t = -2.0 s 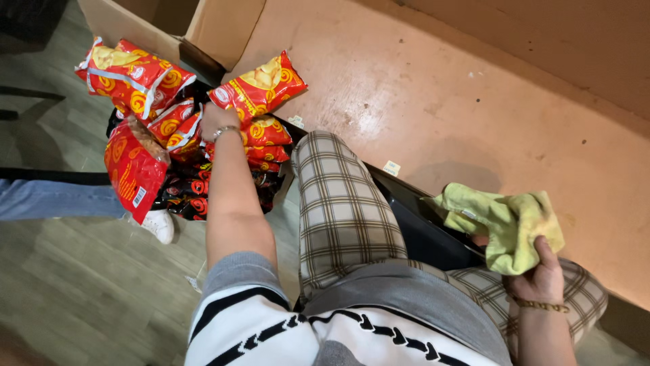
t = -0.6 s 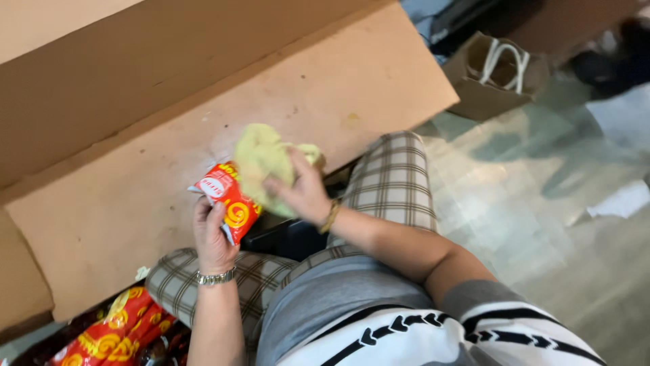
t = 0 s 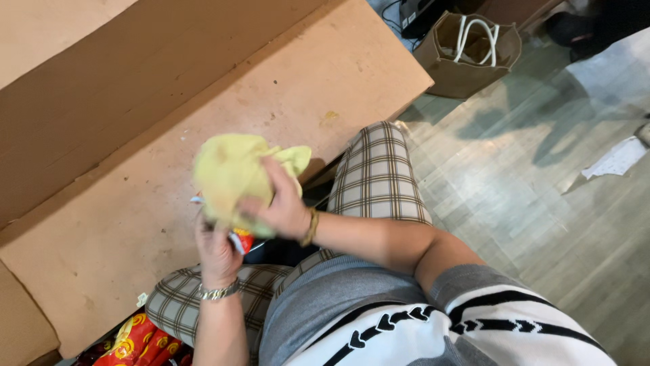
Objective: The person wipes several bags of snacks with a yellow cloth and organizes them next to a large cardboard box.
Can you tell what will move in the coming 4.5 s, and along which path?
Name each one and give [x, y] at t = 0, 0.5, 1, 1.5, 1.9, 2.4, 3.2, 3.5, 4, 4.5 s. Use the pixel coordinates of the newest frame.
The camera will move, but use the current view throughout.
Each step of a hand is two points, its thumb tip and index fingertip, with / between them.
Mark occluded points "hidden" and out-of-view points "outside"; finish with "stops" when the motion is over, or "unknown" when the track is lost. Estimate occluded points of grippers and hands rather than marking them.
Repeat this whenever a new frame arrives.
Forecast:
yellow cloth: [240, 175] [288, 147] [280, 173] [269, 170] [275, 149] [220, 192] [255, 148] [289, 157] [269, 190] [235, 209]
red chicharon snack bag: [232, 226] [246, 199] [220, 207] [191, 179] [169, 201] [169, 179] [226, 181] [226, 182] [220, 189] [217, 165]
left hand: [231, 215]/[222, 210] [228, 225]/[225, 226] [186, 237]/[177, 225] [140, 250]/[160, 222] [175, 213]/[170, 197] [194, 196]/[200, 181] [235, 182]/[235, 167] [221, 188]/[226, 171] [205, 183]/[181, 175] [219, 198]/[226, 177]
right hand: [231, 209]/[255, 163] [281, 144]/[292, 138] [283, 161]/[272, 156] [257, 165]/[258, 155] [278, 162]/[293, 134] [247, 212]/[233, 174] [260, 173]/[269, 135] [270, 148]/[277, 145] [250, 206]/[245, 173] [253, 247]/[249, 197]

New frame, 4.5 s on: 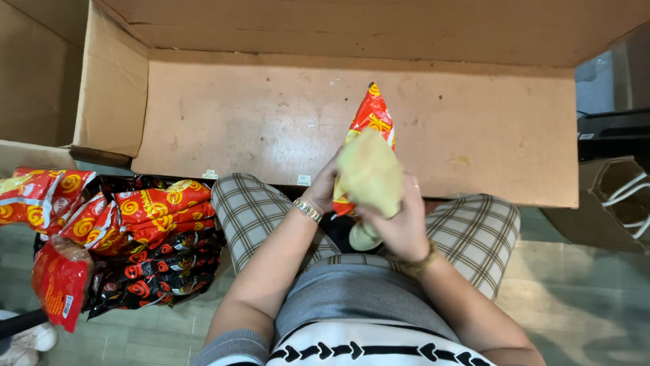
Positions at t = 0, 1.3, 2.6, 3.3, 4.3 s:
yellow cloth: [369, 177] [417, 129] [423, 131] [437, 163] [353, 167]
red chicharon snack bag: [370, 132] [362, 179] [352, 184] [404, 178] [342, 143]
left hand: [351, 157]/[363, 146] [351, 181]/[372, 183] [340, 196]/[361, 180] [390, 198]/[361, 153] [346, 179]/[336, 145]
right hand: [356, 216]/[387, 177] [409, 153]/[432, 136] [413, 152]/[432, 138] [411, 166]/[414, 156] [343, 247]/[351, 189]

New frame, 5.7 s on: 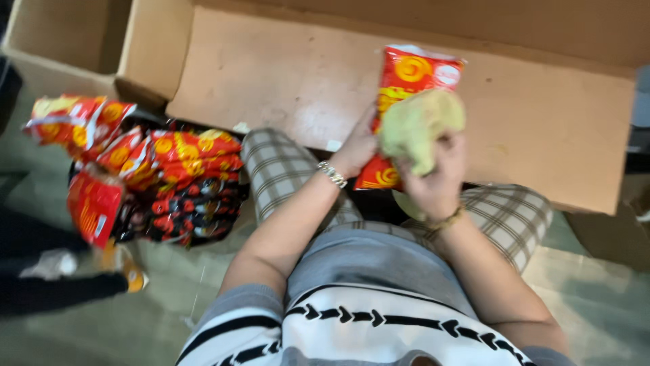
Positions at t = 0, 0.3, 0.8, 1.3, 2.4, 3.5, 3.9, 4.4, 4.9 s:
yellow cloth: [419, 127] [488, 101] [431, 94] [402, 111] [402, 111] [409, 108] [430, 160] [440, 145] [472, 135]
red chicharon snack bag: [411, 110] [394, 150] [356, 127] [434, 119] [479, 130] [531, 142] stops
red chicharon snack bag: [83, 121] [83, 121] [83, 121] [83, 121] [71, 116] [333, 138] [359, 129] [378, 161] [396, 156]
left hand: [406, 137]/[393, 97] [407, 164]/[407, 136] [375, 137]/[369, 120] [290, 136]/[275, 108] [55, 124]/[88, 115] [295, 128]/[312, 110] [327, 125]/[343, 100] [369, 152]/[404, 122] [374, 150]/[408, 116]
right hand: [396, 161]/[417, 142] [469, 111]/[487, 116] [408, 139]/[400, 116] [455, 137]/[458, 123] [514, 160]/[528, 152] [390, 168]/[396, 163] [432, 177]/[453, 152] [439, 152]/[459, 127] [456, 143]/[481, 119]

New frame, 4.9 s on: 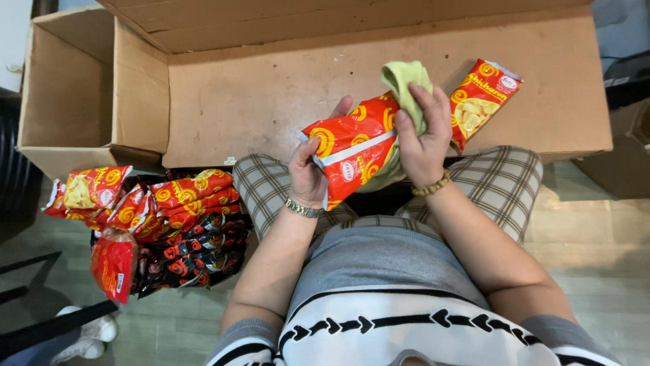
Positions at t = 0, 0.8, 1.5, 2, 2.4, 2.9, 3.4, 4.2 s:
yellow cloth: [406, 107] [357, 123] [359, 124] [393, 190] [373, 201] [373, 201] [357, 184] [294, 175]
red chicharon snack bag: [353, 145] [343, 148] [340, 154] [356, 150] [346, 159] [374, 103] [325, 136] [344, 138]
left hand: [322, 144]/[348, 107] [324, 144]/[343, 117] [307, 154]/[326, 135] [288, 149]/[311, 126] [278, 131]/[322, 121] [294, 152]/[291, 145] [320, 143]/[339, 139] [329, 151]/[350, 147]
right hand: [403, 118]/[416, 91] [344, 164]/[346, 145] [359, 155]/[359, 147] [442, 122]/[399, 123] [420, 174]/[394, 150] [436, 139]/[442, 103] [378, 184]/[385, 173] [341, 189]/[325, 181]

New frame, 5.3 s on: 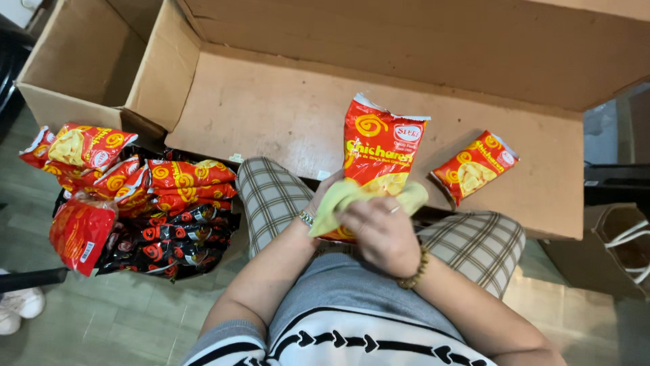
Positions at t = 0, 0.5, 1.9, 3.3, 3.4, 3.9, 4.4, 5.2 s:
yellow cloth: [350, 201] [352, 187] [480, 172] [402, 143] [399, 147] [402, 135] [409, 125] [379, 181]
red chicharon snack bag: [376, 163] [377, 170] [347, 158] [358, 169] [359, 164] [352, 168] [354, 165] [355, 162]
left hand: [355, 168]/[380, 181] [352, 179]/[370, 180] [320, 156]/[352, 157] [356, 180]/[367, 168] [357, 179]/[367, 162] [350, 167]/[369, 162] [343, 164]/[369, 169] [342, 163]/[368, 163]
right hand: [355, 232]/[340, 224] [356, 215]/[346, 209] [484, 172]/[527, 159] [382, 166]/[389, 139] [361, 190]/[365, 166] [364, 182]/[365, 161] [391, 160]/[396, 141] [349, 199]/[371, 157]

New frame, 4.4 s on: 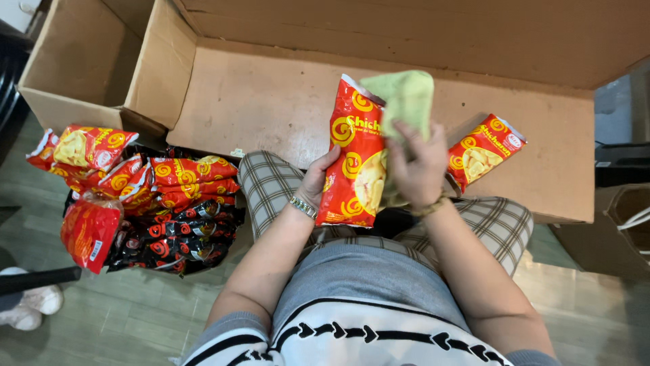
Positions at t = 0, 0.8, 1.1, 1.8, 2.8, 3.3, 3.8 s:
yellow cloth: [406, 110] [380, 166] [364, 183] [400, 166] [402, 209] [398, 225] [399, 224]
red chicharon snack bag: [354, 155] [355, 151] [350, 143] [353, 161] [347, 150] [354, 149] [368, 146]
left hand: [343, 153]/[370, 158] [342, 153]/[369, 152] [332, 154]/[358, 158] [344, 184]/[360, 168] [335, 168]/[349, 147] [345, 156]/[356, 143] [360, 146]/[372, 137]
right hand: [392, 147]/[396, 128] [349, 189]/[370, 145] [328, 228]/[316, 206] [401, 141]/[418, 118] [399, 176]/[389, 161] [379, 189]/[373, 184] [374, 190]/[372, 185]

